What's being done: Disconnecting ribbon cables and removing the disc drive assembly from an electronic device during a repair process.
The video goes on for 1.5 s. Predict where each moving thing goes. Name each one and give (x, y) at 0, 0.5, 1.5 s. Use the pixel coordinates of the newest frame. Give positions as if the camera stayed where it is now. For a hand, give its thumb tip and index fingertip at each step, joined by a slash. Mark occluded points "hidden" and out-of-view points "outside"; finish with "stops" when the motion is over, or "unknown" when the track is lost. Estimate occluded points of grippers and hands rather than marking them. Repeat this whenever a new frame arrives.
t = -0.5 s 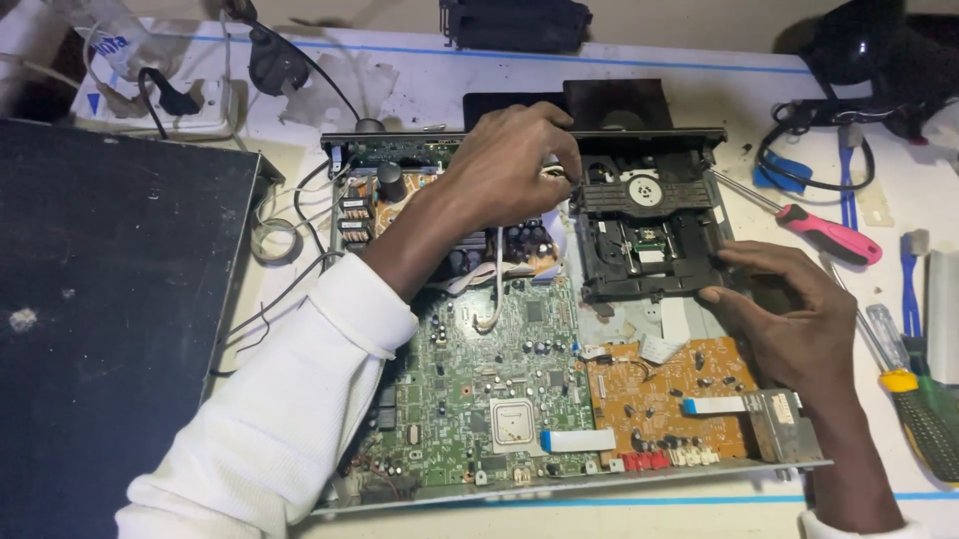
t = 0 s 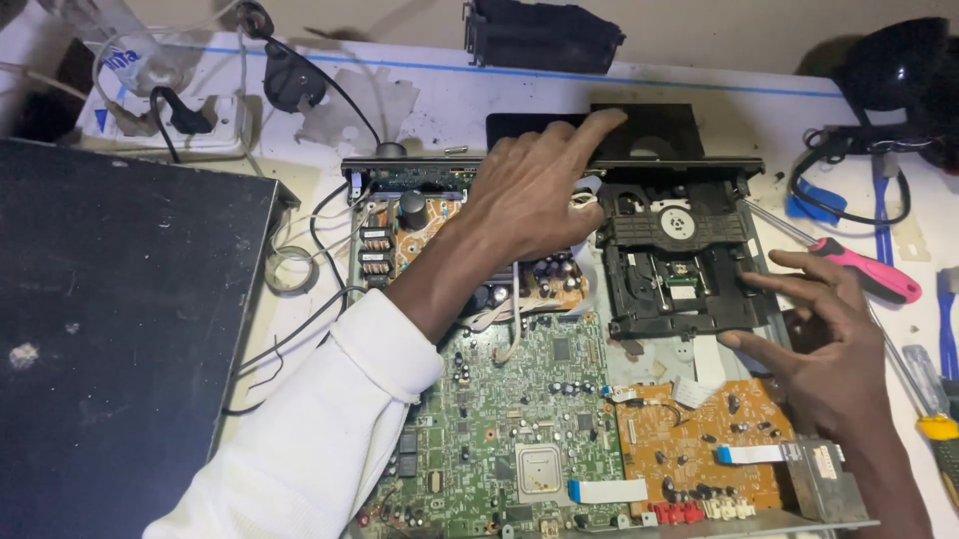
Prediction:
left hand: (591, 212)/(612, 132) (607, 208)/(600, 158) (614, 252)/(590, 237)

